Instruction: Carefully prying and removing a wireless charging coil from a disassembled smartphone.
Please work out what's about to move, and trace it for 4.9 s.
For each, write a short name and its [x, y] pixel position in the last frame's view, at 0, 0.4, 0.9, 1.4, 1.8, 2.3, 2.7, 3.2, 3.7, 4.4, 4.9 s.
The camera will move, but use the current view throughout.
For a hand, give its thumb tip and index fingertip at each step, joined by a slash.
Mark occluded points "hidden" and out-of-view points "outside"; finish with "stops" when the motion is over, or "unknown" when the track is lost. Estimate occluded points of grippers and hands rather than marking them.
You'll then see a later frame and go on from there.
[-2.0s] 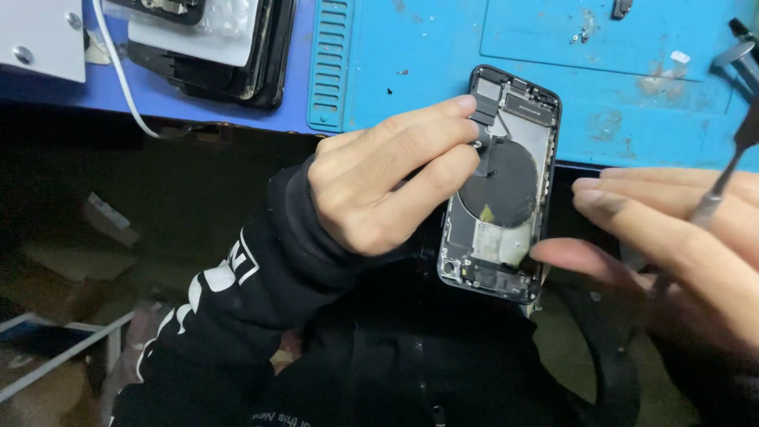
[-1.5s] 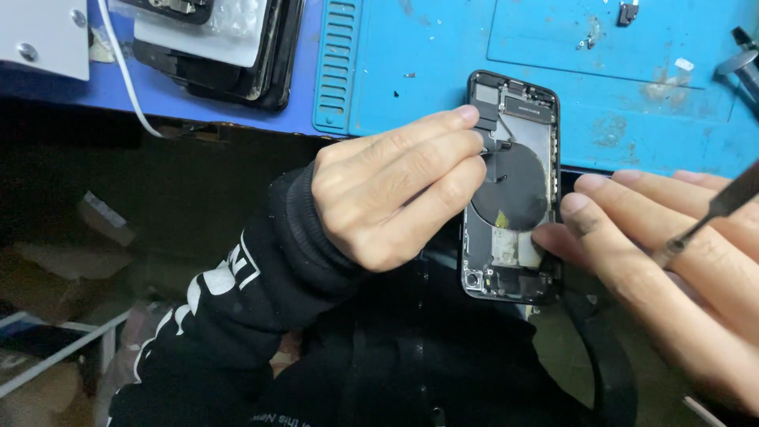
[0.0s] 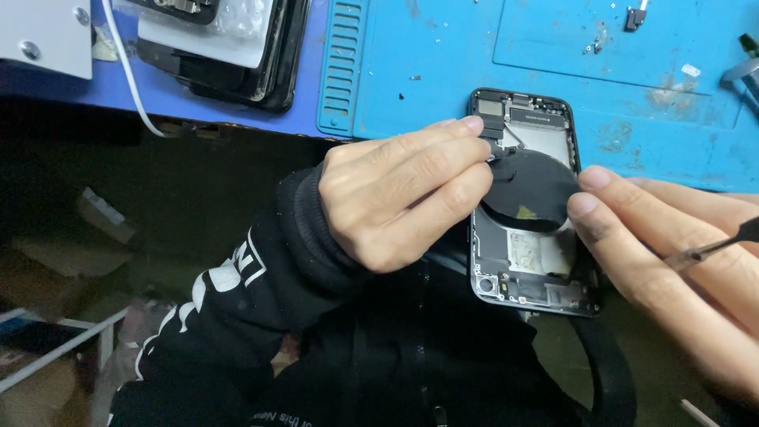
disassembled smartphone housing: [529, 202] [535, 206] [547, 217] [542, 227] [516, 209] [487, 168] [506, 157] [515, 160] [520, 155] [519, 154] [524, 166]
round black wireless charging coil: [529, 187] [535, 178] [552, 179] [545, 192] [527, 188] [505, 169] [532, 162] [536, 161] [541, 158] [540, 162] [550, 171]
double-ended metal pry tool: [690, 256] [739, 240] [713, 257] [688, 273] [669, 285] [561, 275] [575, 270] [583, 279] [617, 269] [583, 280] [593, 267]
left hand: [463, 176]/[479, 160] [452, 175]/[486, 147] [477, 171]/[499, 151] [486, 175]/[511, 156] [474, 198]/[500, 151] [479, 241]/[486, 135] [481, 176]/[512, 136] [505, 184]/[513, 150] [506, 162]/[495, 149] [511, 158]/[488, 146] [506, 168]/[492, 153]
right hand: [625, 282]/[583, 199] [604, 269]/[590, 184] [638, 222]/[617, 180] [629, 253]/[620, 187] [590, 271]/[555, 207] [513, 228]/[496, 197] [521, 211]/[508, 195] [532, 247]/[510, 212] [602, 320]/[641, 280] [557, 271]/[578, 251] [564, 238]/[585, 220]

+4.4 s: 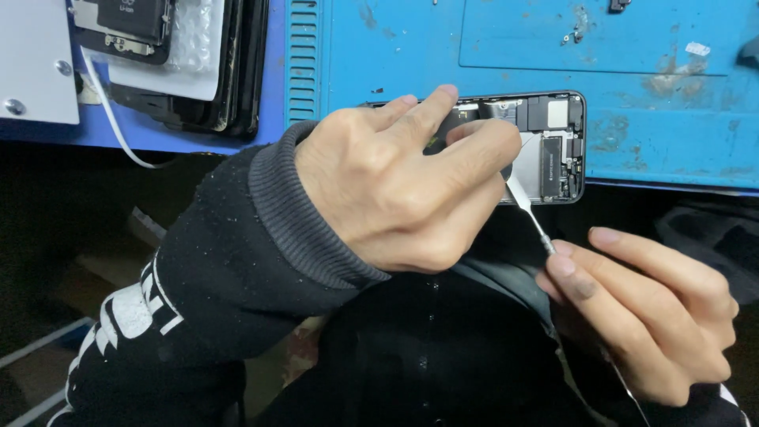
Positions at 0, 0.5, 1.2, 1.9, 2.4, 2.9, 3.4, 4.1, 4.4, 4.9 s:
disassembled smartphone housing: [510, 152] [492, 174] stops
round black wireless charging coil: [500, 166] [511, 175] [509, 178] [498, 179] [500, 184] [494, 188] [487, 192] [489, 188] stops
double-ended metal pry tool: [572, 285] [578, 272] [583, 276] [585, 284] [583, 283] [580, 282] [578, 280] [586, 279] [581, 283] [546, 292]
left hand: [471, 163]/[445, 153] [467, 174]/[450, 159] [472, 181]/[454, 166] [451, 168]/[445, 161] [475, 153]/[455, 150] [471, 174]/[475, 147] [461, 179]/[466, 143] [462, 168]/[472, 138] [466, 162]/[468, 140] [466, 173]/[454, 157]
right hand: [546, 275]/[563, 254] [548, 241]/[565, 222] [561, 237]/[568, 215] [561, 240]/[561, 217] [561, 240]/[564, 217] [563, 240]/[557, 213] [581, 244]/[555, 211] [560, 245]/[552, 213] [555, 239]/[549, 210] [539, 242]/[525, 215]

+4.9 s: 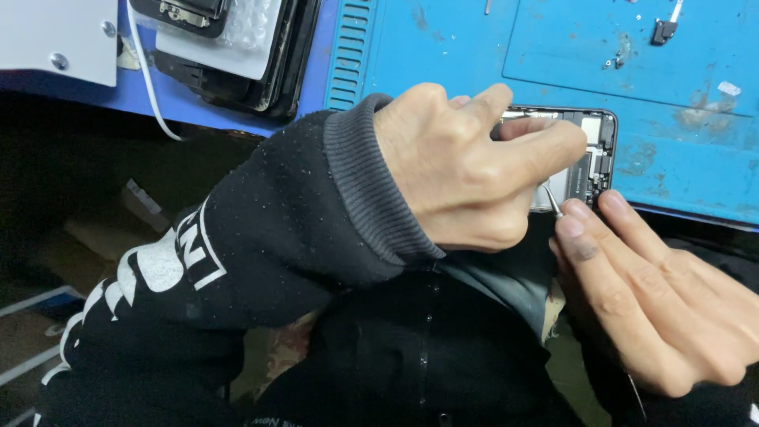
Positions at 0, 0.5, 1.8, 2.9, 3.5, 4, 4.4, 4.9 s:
round black wireless charging coil: [541, 174] [539, 171] [541, 159] [515, 163] [536, 159] [550, 169] [542, 164] [545, 156]
left hand: [524, 159]/[515, 143] [511, 152]/[500, 134] [519, 135]/[495, 128] [493, 152]/[487, 144] [511, 132]/[478, 132] [513, 149]/[495, 124] [522, 148]/[511, 114] [533, 137]/[486, 122]
right hand: [581, 238]/[575, 208] [582, 235]/[584, 205] [576, 222]/[580, 197] [585, 226]/[590, 195] [579, 228]/[592, 200] [579, 222]/[585, 195] [579, 221]/[581, 194] [572, 224]/[580, 191]

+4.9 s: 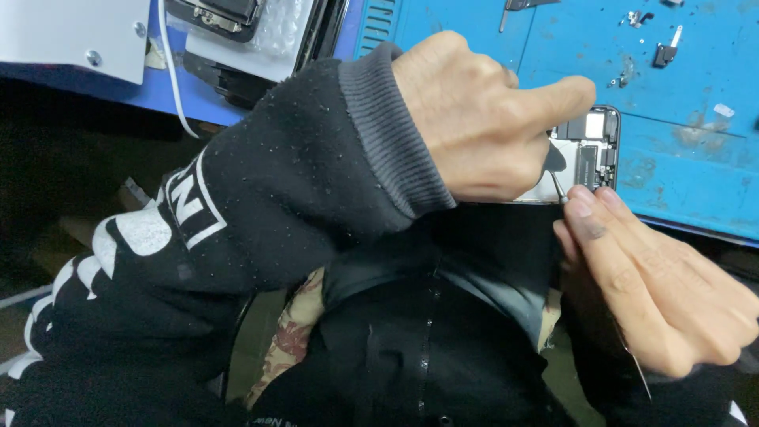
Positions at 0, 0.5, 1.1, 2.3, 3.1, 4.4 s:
round black wireless charging coil: [553, 159] [550, 158] [529, 159] [463, 74] [451, 69] [462, 40]
left hand: [542, 141]/[497, 125] [544, 149]/[513, 125] [493, 127]/[471, 112] [451, 95]/[507, 21] outside/[497, 15] [457, 87]/outside
right hand: [578, 223]/[587, 191] [578, 223]/[584, 196] [583, 225]/[584, 196] [588, 236]/[586, 204] stops

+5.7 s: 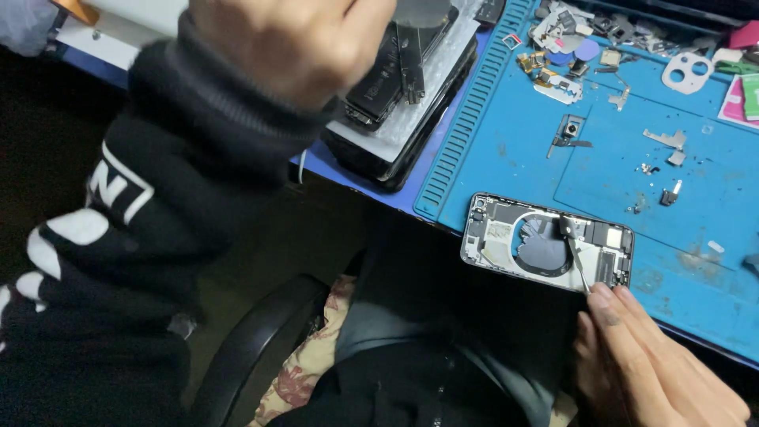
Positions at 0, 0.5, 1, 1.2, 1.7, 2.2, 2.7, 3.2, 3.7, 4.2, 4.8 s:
double-ended metal pry tool: [605, 344] [615, 351] [609, 335] [605, 327] [586, 314] [685, 364] outside [648, 311] [639, 294] [751, 349] [642, 283]
right hand: [605, 334]/[602, 288] [607, 310]/[611, 292] [607, 309]/[608, 284] [602, 305]/[606, 280] [598, 326]/[580, 278] [676, 391]/[698, 373] [707, 407]/[725, 360] [623, 309]/[638, 285] [618, 300]/[611, 275] [735, 337]/[720, 304] [582, 279]/[621, 260]

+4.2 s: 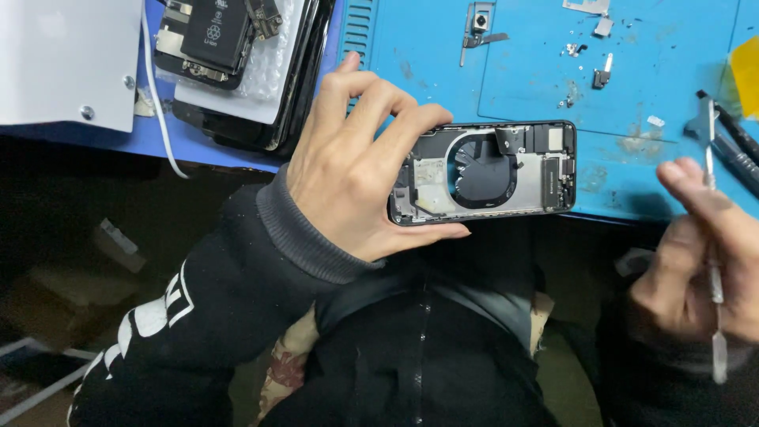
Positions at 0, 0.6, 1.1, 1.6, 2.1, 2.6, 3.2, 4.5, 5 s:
disassembled smartphone housing: [482, 173] [485, 179] [483, 174] [490, 176] [487, 171] [486, 170] [488, 176] [478, 194] hidden
double-ended metal pry tool: [713, 237] [598, 201] [596, 202] [617, 171] [573, 145] [592, 143] [643, 157] hidden hidden
left hand: [455, 229]/[441, 116] [469, 214]/[449, 91] [474, 227]/[453, 120] [475, 224]/[457, 119] [476, 218]/[445, 112] [474, 210]/[445, 109] [478, 224]/[450, 117] [468, 244]/[402, 95] [466, 170]/[356, 45]
right hand: [696, 227]/[678, 196] [533, 211]/[571, 182] [555, 196]/[569, 181] [546, 159]/[593, 143] [522, 131]/[564, 131] [543, 119]/[582, 112] [585, 132]/[627, 132] unknown

